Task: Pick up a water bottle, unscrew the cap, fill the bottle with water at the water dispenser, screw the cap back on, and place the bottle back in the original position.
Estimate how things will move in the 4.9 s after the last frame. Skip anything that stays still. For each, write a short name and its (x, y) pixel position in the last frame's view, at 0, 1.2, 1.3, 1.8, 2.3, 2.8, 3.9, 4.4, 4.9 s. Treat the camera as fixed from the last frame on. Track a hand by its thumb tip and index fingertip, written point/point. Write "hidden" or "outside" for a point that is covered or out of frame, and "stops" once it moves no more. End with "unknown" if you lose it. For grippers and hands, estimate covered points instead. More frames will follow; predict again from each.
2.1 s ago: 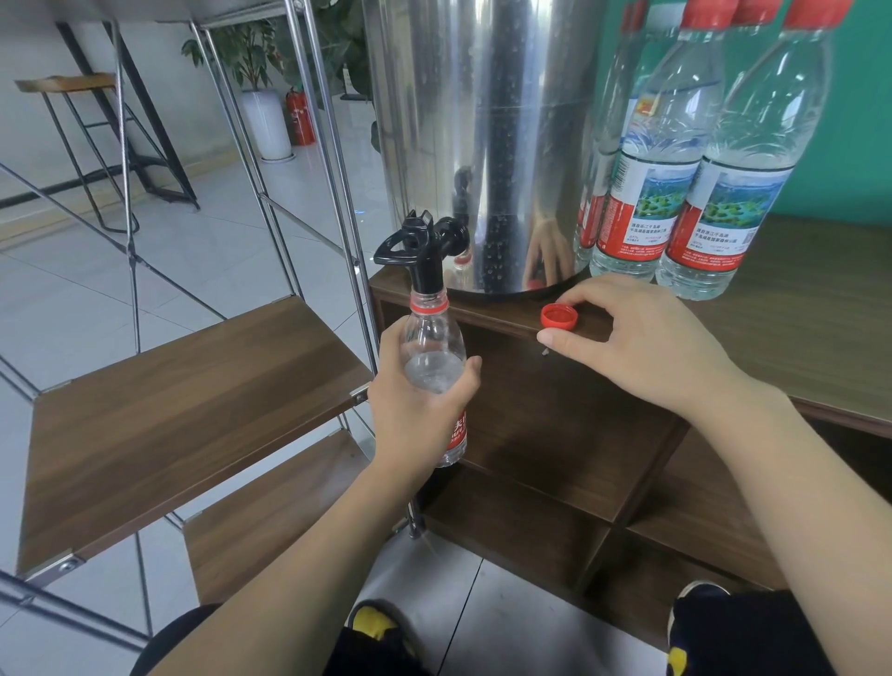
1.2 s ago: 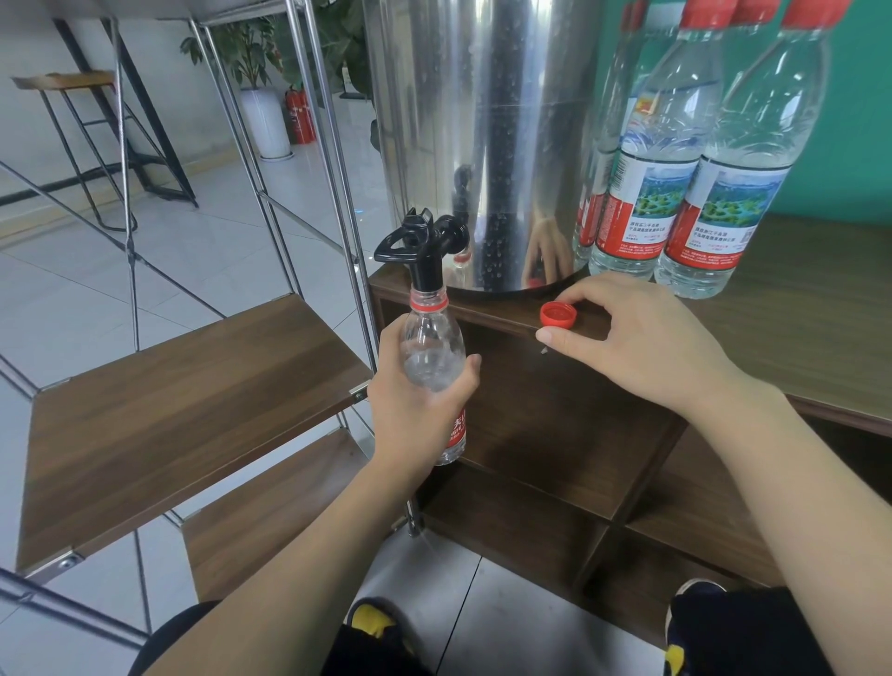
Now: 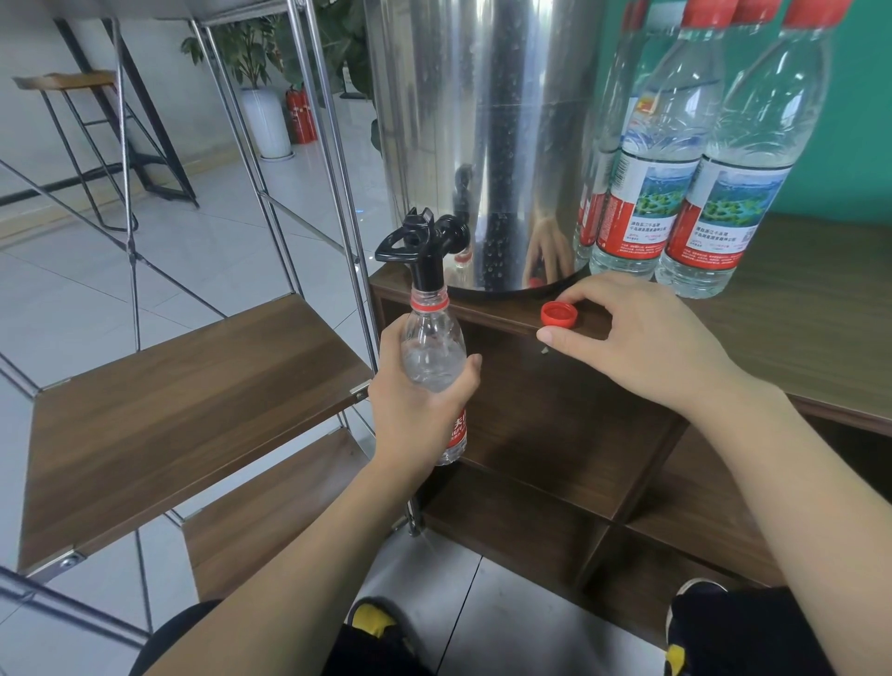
right hand: (545, 329)/(554, 306) (546, 327)/(554, 304) (546, 328)/(554, 305) (545, 327)/(553, 305) (544, 326)/(555, 306) (544, 328)/(553, 305) (543, 328)/(556, 303) (543, 329)/(555, 304) (536, 312)/(551, 287)

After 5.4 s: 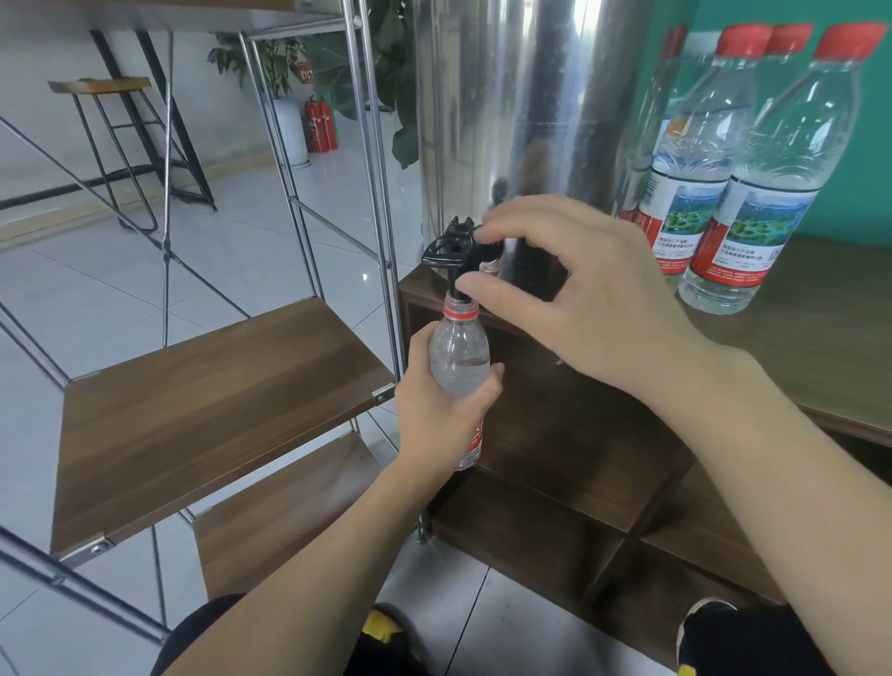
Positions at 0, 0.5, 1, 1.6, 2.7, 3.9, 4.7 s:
clear water bottle with red label: (460, 376) (462, 379) (460, 379) (459, 378) (460, 377) (481, 417) (520, 454)
red bottle cap: (585, 324) (585, 324) (585, 324) (585, 324) (585, 324) (534, 328) (568, 374)
black dispenser tap lever: (447, 251) (448, 252) (448, 250) (447, 246) (460, 195) stops
left hand: (504, 365)/(454, 322) (504, 369)/(454, 325) (504, 366)/(451, 323) (503, 366)/(450, 323) (503, 367)/(452, 325) (536, 411)/(482, 351) (570, 460)/(539, 388)
right hand: (472, 272)/(484, 236) (442, 265)/(450, 244) (444, 266)/(455, 244) (444, 253)/(458, 248) (568, 244)/(568, 248) (520, 355)/(518, 284) (563, 404)/(546, 355)

